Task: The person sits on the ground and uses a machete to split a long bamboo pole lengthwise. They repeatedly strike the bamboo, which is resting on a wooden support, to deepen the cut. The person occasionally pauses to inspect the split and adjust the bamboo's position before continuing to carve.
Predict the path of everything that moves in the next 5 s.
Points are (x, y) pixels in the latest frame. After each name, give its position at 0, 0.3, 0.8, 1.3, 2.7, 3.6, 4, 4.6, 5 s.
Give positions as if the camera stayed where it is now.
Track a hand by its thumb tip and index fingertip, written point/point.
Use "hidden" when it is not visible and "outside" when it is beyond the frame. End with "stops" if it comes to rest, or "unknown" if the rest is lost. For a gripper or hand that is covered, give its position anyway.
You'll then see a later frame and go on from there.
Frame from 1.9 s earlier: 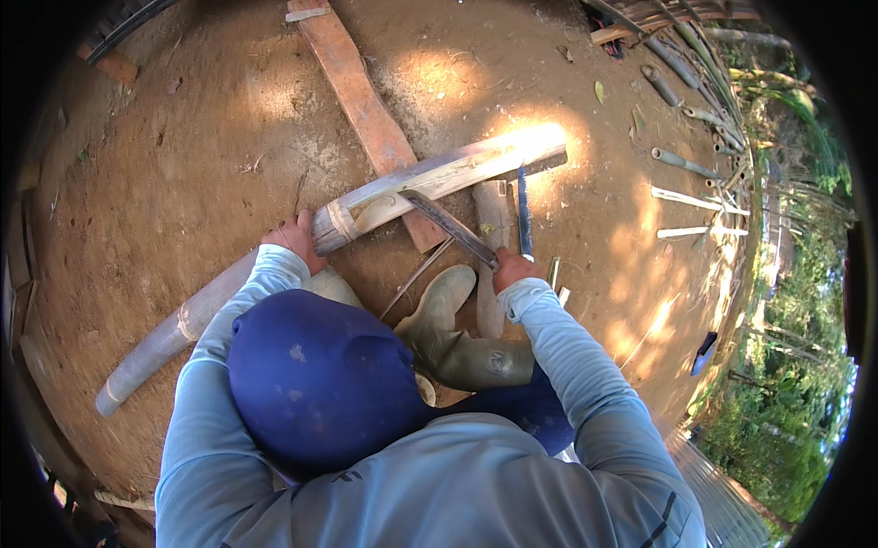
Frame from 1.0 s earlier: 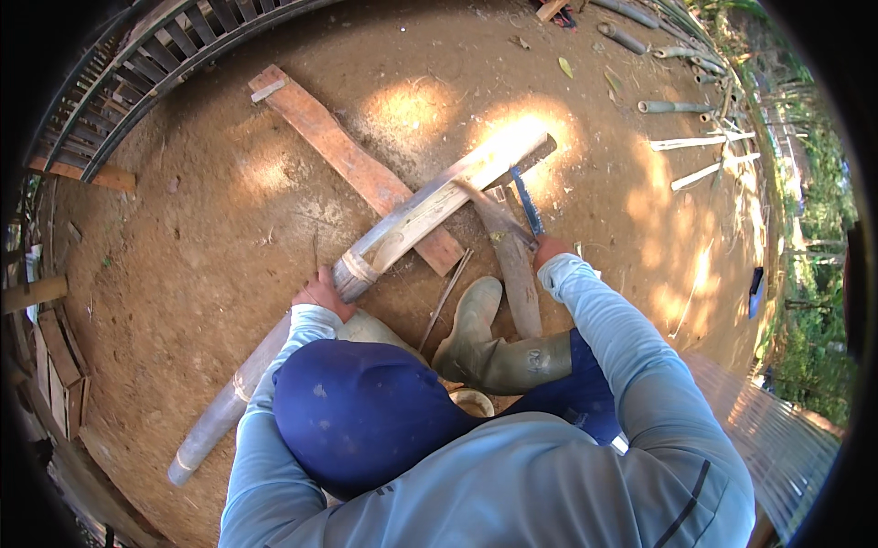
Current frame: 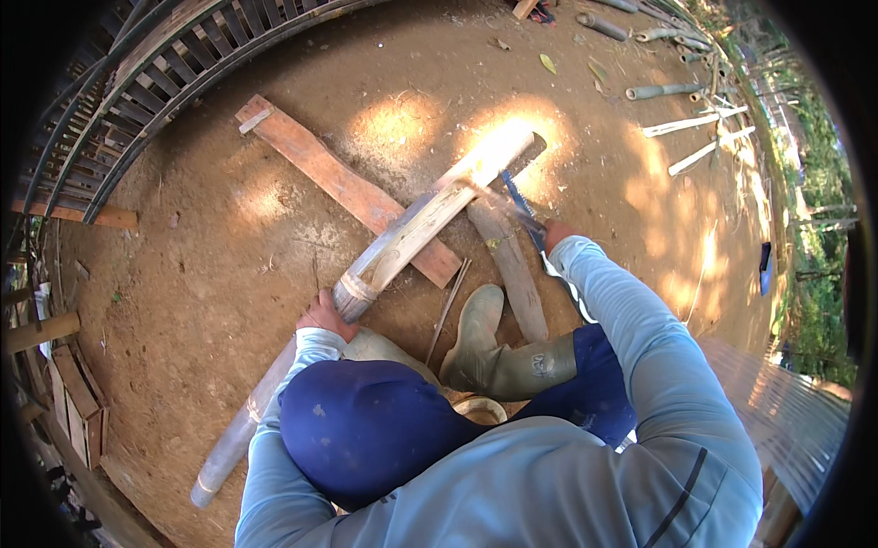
machete with wooden handle: (513, 210) (523, 204) (515, 204) (432, 266) (489, 225) (508, 207) (505, 209) (516, 203) (521, 196)
right hand: (547, 239)/(545, 234) (548, 234)/(546, 231) (550, 233)/(549, 228) (490, 286)/(485, 280) (525, 258)/(522, 253) (545, 239)/(543, 233) (545, 240)/(540, 231) (547, 231)/(546, 227) (558, 226)/(555, 220)

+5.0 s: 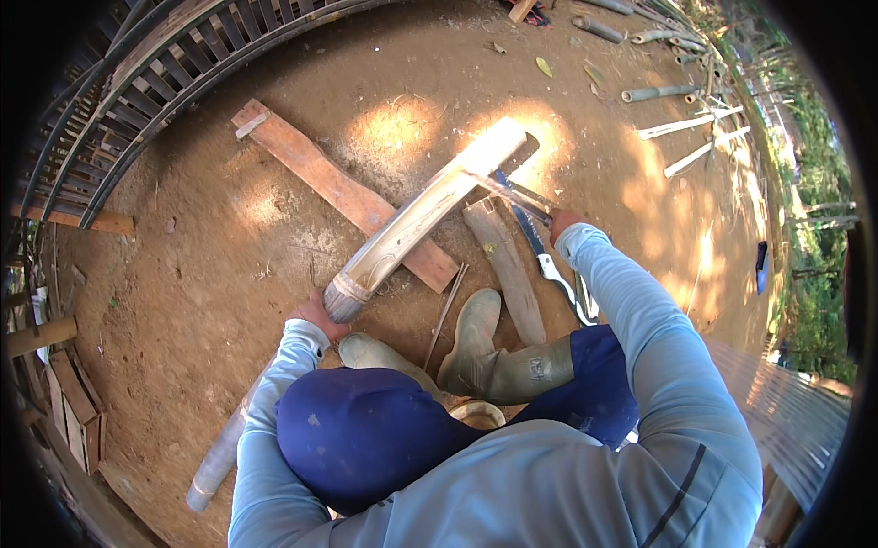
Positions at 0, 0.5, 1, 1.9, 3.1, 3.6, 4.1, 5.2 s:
machete with wooden handle: (519, 199) (492, 221) (421, 264) (489, 211) (524, 194) (527, 190) (475, 251) (488, 249)
right hand: (556, 228)/(553, 223) (535, 245)/(535, 242) (482, 282)/(480, 275) (536, 233)/(533, 229) (561, 221)/(556, 215) (568, 212)/(565, 209) (521, 278)/(523, 268) (519, 285)/(523, 276)

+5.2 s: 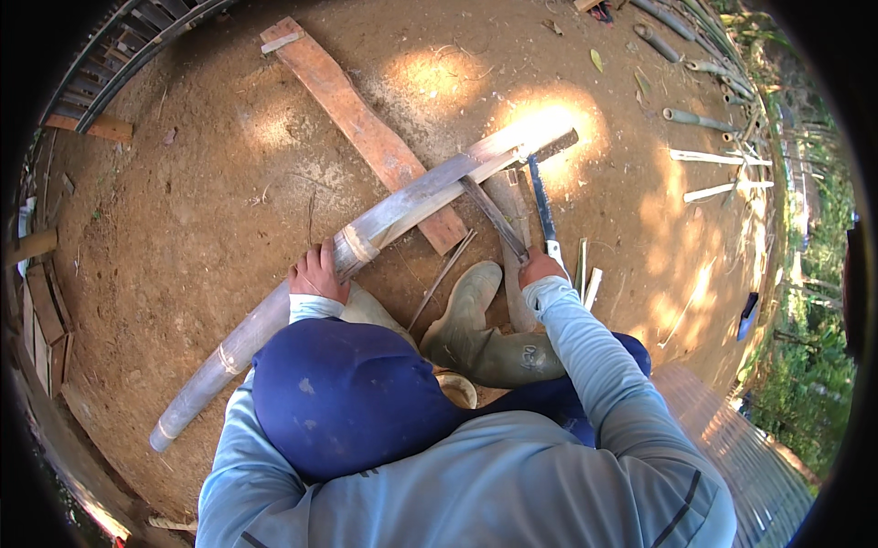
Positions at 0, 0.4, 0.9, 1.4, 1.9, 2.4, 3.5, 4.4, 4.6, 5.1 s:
long notched bamboo pole: (355, 244) (356, 247) (357, 246) (358, 244) (361, 243) (356, 245) (348, 224) stops
machete with wooden handle: (499, 222) (490, 229) (510, 216) (525, 204) (540, 199) (541, 193) (565, 221) (441, 209) stops
left hand: (342, 282)/(326, 238) (344, 282)/(326, 238) (342, 282)/(324, 238) (343, 282)/(326, 239) (344, 281)/(327, 239) (342, 283)/(324, 239) (333, 266)/(315, 222) (326, 261)/(313, 224) stops
right hand: (524, 267)/(528, 258) (538, 256)/(536, 251) (544, 252)/(544, 246) (554, 246)/(553, 240) (559, 240)/(559, 236) (566, 234)/(566, 228) (552, 268)/(564, 261) (492, 241)/(505, 202) (483, 180)/(487, 140) (443, 206)/(444, 157)

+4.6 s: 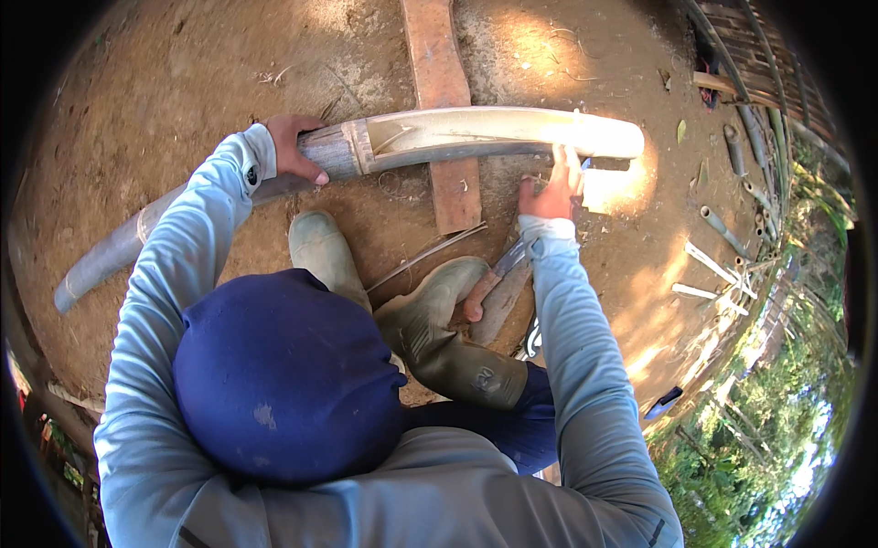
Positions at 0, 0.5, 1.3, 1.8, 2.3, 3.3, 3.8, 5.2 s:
long notched bamboo pole: (358, 147) (357, 149) (357, 160) (356, 164) stops
machete with wooden handle: (513, 255) (513, 255) (513, 255) (513, 255) (513, 255) (513, 255) (513, 255) (530, 247)
long thin bamboo sliver: hidden hidden hidden hidden hidden (507, 175) (493, 162) (523, 243)
left hand: (317, 181)/(321, 131) (317, 182)/(324, 136) (321, 197)/(326, 135) (321, 203)/(324, 138) stops
right hand: (526, 181)/(556, 146) (470, 183)/(503, 137) (510, 198)/(538, 154) (445, 220)/(481, 163) (524, 171)/(552, 157) (580, 166)/(576, 165) (558, 176)/(569, 156) (482, 290)/(505, 287)

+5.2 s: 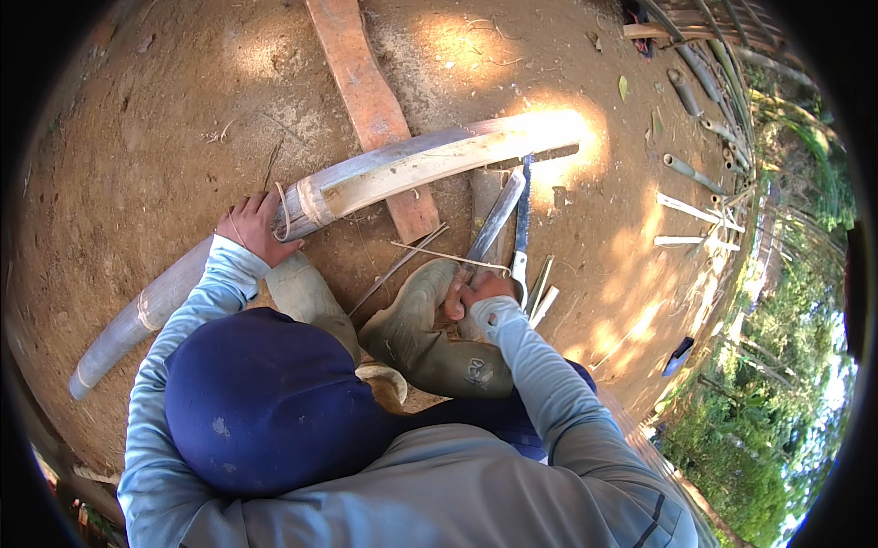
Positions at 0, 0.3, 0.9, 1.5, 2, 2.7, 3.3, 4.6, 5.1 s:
long notched bamboo pole: (314, 201) (314, 205) (314, 204) (315, 204) (311, 206) (313, 206) (314, 204) (301, 179) (306, 201)
machete with wooden handle: (487, 236) (487, 235) (593, 300) (571, 219) (564, 210) (566, 216) (561, 254) (465, 254) (465, 254)
left hand: (291, 245)/(272, 187) (295, 245)/(271, 190) (291, 245)/(270, 194) (293, 244)/(271, 192) (290, 244)/(270, 195) (293, 247)/(272, 195) (294, 242)/(274, 190) (275, 216)/(276, 183) (292, 243)/(272, 184)
right hand: (460, 288)/(483, 280) (449, 281)/(468, 280) (602, 338)/(610, 315) (577, 262)/(585, 236) (575, 252)/(579, 233) (570, 253)/(576, 233) (553, 276)/(561, 245) (456, 209)/(483, 164) (410, 157)/(458, 135)

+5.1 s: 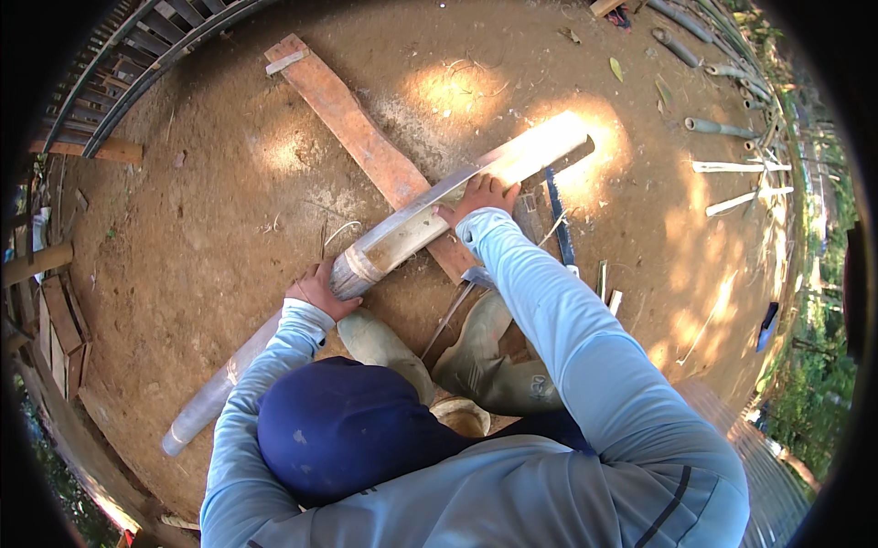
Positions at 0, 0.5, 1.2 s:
right hand: (439, 206)/(477, 174) (398, 263)/(406, 242) (406, 272)/(399, 269)

